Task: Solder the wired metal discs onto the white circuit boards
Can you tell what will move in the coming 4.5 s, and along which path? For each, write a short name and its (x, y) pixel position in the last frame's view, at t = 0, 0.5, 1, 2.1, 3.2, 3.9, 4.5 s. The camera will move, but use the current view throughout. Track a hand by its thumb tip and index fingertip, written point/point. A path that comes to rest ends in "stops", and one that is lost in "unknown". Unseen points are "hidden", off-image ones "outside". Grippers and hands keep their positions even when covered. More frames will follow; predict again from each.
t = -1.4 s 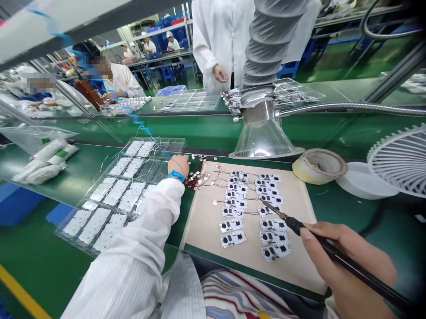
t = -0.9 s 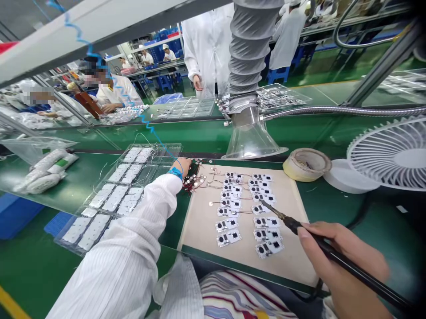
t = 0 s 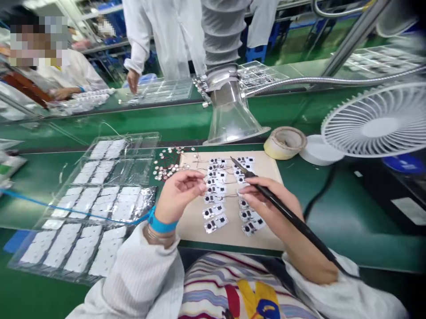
black soldering iron: (283, 209) (279, 216) (280, 215) (272, 218) (250, 201) (247, 203) (254, 200)
metal disc with red and black wires: (210, 183) (232, 199) (235, 200) (231, 207) (206, 187) stops
left hand: (201, 180)/(198, 172) (234, 208)/(230, 196) (238, 207)/(231, 201) (231, 210)/(232, 210) (203, 186)/(204, 189) (203, 186)/(203, 189) (207, 182)/(208, 182)
right hand: (252, 198)/(251, 186) (238, 204)/(244, 186) (241, 204)/(250, 187) (237, 207)/(246, 195) (225, 191)/(229, 192) (224, 192)/(226, 191) (230, 189)/(233, 190)

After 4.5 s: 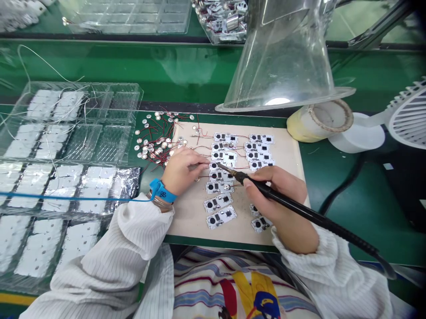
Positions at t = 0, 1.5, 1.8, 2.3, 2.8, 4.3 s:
black soldering iron: (290, 203) (275, 204) (285, 206) (316, 228) (361, 252) (334, 235)
metal disc with red and black wires: (205, 166) (202, 166) (203, 166) (198, 166) (193, 167) (193, 167)
metal disc with red and black wires: hidden hidden hidden hidden (169, 145) (259, 207)
left hand: (207, 164)/(208, 164) (203, 167)/(204, 171) (203, 166)/(204, 171) (199, 163)/(201, 162) (165, 145)/(165, 144) (256, 226)/(240, 214)
right hand: (247, 181)/(253, 183) (235, 182)/(240, 183) (243, 183)/(249, 185) (269, 198)/(278, 201) (304, 217)/(319, 225) (275, 221)/(283, 195)

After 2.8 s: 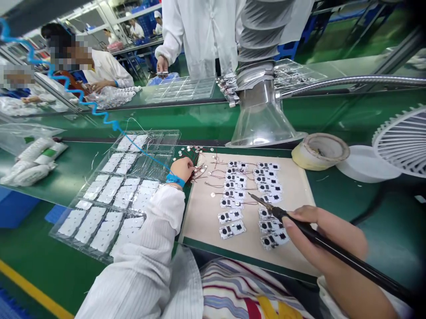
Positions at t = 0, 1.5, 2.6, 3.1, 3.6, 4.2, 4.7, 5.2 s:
black soldering iron: (323, 242) (303, 229) (305, 229) (308, 232) (296, 234) (296, 236) (292, 241) (274, 243)
metal disc with red and black wires: (195, 168) (252, 209) (255, 216) (255, 212) (251, 215) (207, 206) (216, 202) (218, 202)
left hand: (192, 168)/(193, 168) (252, 223)/(240, 214) (259, 223)/(250, 218) (255, 218)/(250, 218) (249, 217)/(248, 217) (213, 208)/(213, 210) (217, 202)/(216, 208) (217, 203)/(217, 208)
right hand: (285, 218)/(293, 222) (261, 217)/(269, 201) (262, 214)/(274, 202) (265, 214)/(277, 199) (259, 216)/(266, 207) (262, 218)/(263, 207) (256, 221)/(260, 216) (242, 222)/(243, 219)

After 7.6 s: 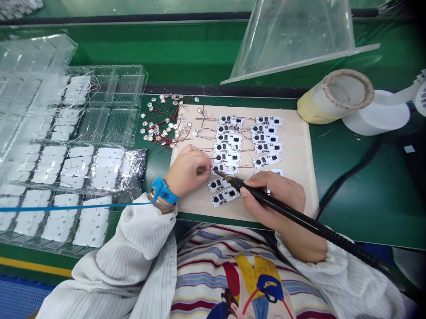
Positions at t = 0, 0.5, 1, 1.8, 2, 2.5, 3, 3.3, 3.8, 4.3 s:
black soldering iron: (293, 214) (288, 211) (286, 212) (311, 224) (315, 221) (340, 227) (338, 215) (350, 211) (358, 210) (355, 210)
metal disc with red and black wires: (205, 169) (205, 169) (205, 169) (205, 169) (204, 171) (193, 175) stops
metal disc with red and black wires: hidden hidden hidden hidden hidden (168, 125) (172, 125) (259, 172) (264, 186) (267, 183)
left hand: (207, 169)/(207, 175) (206, 169)/(206, 174) (205, 169)/(206, 174) (207, 169)/(207, 175) (206, 170)/(205, 171) (165, 127)/(166, 128) (173, 123)/(172, 124) (249, 186)/(247, 179) (248, 193)/(256, 191) (256, 184)/(255, 184)
right hand: (243, 188)/(248, 188) (242, 186)/(246, 187) (241, 187)/(245, 188) (257, 194)/(263, 192) (269, 198)/(278, 195) (297, 205)/(311, 206) (304, 199)/(298, 188) (283, 186)/(289, 168) (289, 179)/(315, 169) (292, 181)/(309, 180)

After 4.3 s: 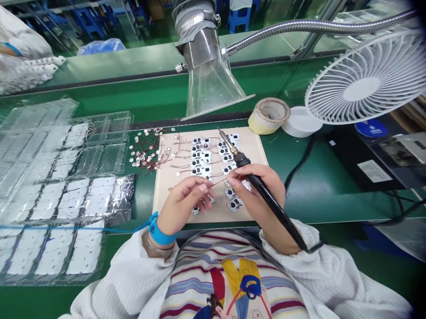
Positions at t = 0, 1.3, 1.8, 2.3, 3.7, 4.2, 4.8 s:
black soldering iron: (263, 191) (265, 192) (243, 212) (244, 205) (235, 219) (231, 229) (238, 224)
metal disc with red and black wires: (216, 183) (214, 190) (206, 200) (173, 208) (184, 200) stops
left hand: (208, 185)/(212, 187) (211, 191)/(213, 194) (206, 203)/(207, 205) (182, 204)/(183, 207) (184, 201)/(185, 206) stops
right hand: (230, 179)/(235, 175) (224, 186)/(231, 175) (210, 198)/(212, 199) (217, 193)/(215, 190) (209, 209)/(208, 206) (208, 213)/(205, 214) (215, 211)/(212, 210)

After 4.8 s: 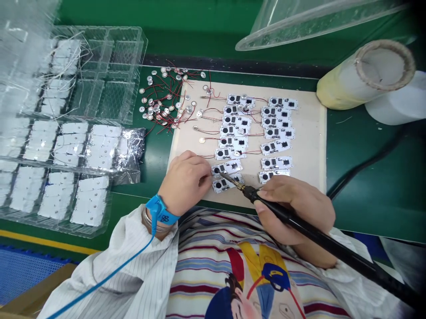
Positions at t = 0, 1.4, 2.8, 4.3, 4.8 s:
black soldering iron: (313, 234) (297, 225) stops
right hand: (260, 200)/(263, 201) (248, 197)/(251, 198) stops

